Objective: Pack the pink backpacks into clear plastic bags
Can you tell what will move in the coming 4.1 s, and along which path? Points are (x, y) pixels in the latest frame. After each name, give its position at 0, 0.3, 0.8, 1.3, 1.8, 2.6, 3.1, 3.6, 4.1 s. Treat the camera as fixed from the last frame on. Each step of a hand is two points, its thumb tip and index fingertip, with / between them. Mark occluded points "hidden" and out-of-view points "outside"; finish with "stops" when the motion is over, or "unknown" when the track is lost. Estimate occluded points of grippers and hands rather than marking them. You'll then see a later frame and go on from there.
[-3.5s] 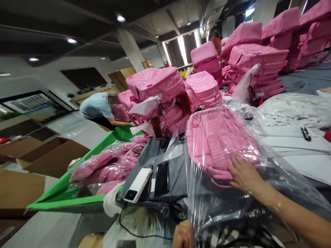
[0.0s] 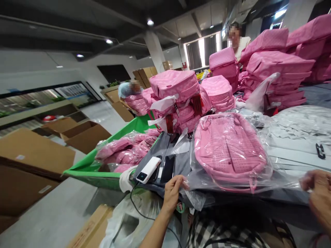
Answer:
clear plastic bag: (232, 155) (233, 152) (235, 153) (235, 153) (233, 150) (228, 148) (231, 151) (230, 149) (227, 148)
left hand: (182, 174)/(186, 179) (209, 170)/(203, 159) (238, 185)/(231, 168) (230, 181)/(228, 182) (224, 166)/(222, 174) stops
right hand: (310, 169)/(306, 173) (295, 167)/(291, 169) (306, 166)/(300, 170) (313, 169)/(303, 172) (302, 166)/(300, 171) outside unknown

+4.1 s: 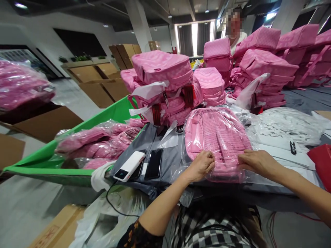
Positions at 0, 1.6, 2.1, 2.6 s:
left hand: (215, 162)/(212, 171) (200, 159)/(197, 163) stops

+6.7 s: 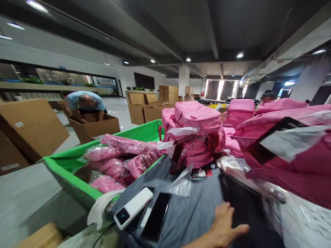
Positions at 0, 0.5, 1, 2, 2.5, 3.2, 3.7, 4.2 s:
pink backpack: hidden outside (227, 225) (224, 221) (228, 232) (228, 225) (234, 226) (225, 235)
left hand: (245, 223)/(233, 209) (219, 234)/(200, 203) (200, 172)/(192, 170) (191, 170)/(183, 177) (198, 165)/(194, 171) (232, 183)/(234, 174) (247, 208)/(246, 207) outside

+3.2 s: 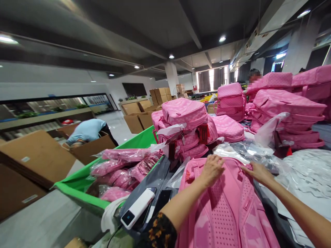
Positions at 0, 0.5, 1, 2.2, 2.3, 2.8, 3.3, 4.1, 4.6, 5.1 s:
pink backpack: (223, 207) (227, 206) (219, 215) (225, 217) (224, 213) (232, 216) (228, 208) (231, 224) (228, 221) (229, 212)
left hand: (224, 168)/(225, 159) (239, 187)/(239, 187) outside (216, 175)/(211, 168) (223, 184)/(214, 171) (217, 172)/(215, 168) (239, 219)/(240, 207) (236, 237)/(236, 212) (237, 204)/(227, 181) (237, 203)/(229, 184)
right hand: (241, 163)/(249, 167) (252, 160)/(254, 166) (223, 166)/(229, 166) (222, 167)/(224, 167) (222, 165)/(224, 165) (228, 196)/(227, 186) (235, 187)/(230, 178) outside (233, 199)/(226, 189) (285, 168)/(294, 164)

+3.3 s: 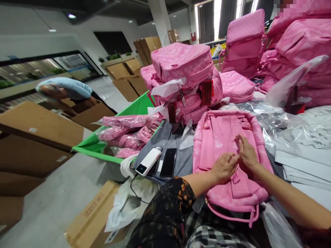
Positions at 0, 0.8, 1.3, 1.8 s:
pink backpack: (229, 158) (231, 169) (227, 167) (229, 162)
left hand: (237, 166)/(240, 158) (234, 177)/(235, 162) (238, 156)/(230, 138) (238, 155)/(231, 141)
right hand: (237, 143)/(233, 136) (226, 202)/(229, 203) (234, 152)/(228, 145) (294, 125)/(305, 121)

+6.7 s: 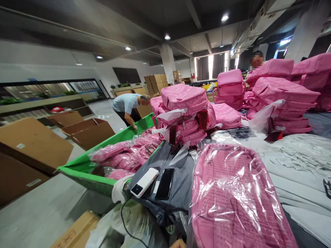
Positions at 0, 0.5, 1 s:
clear plastic bag: hidden (229, 179) (225, 188)

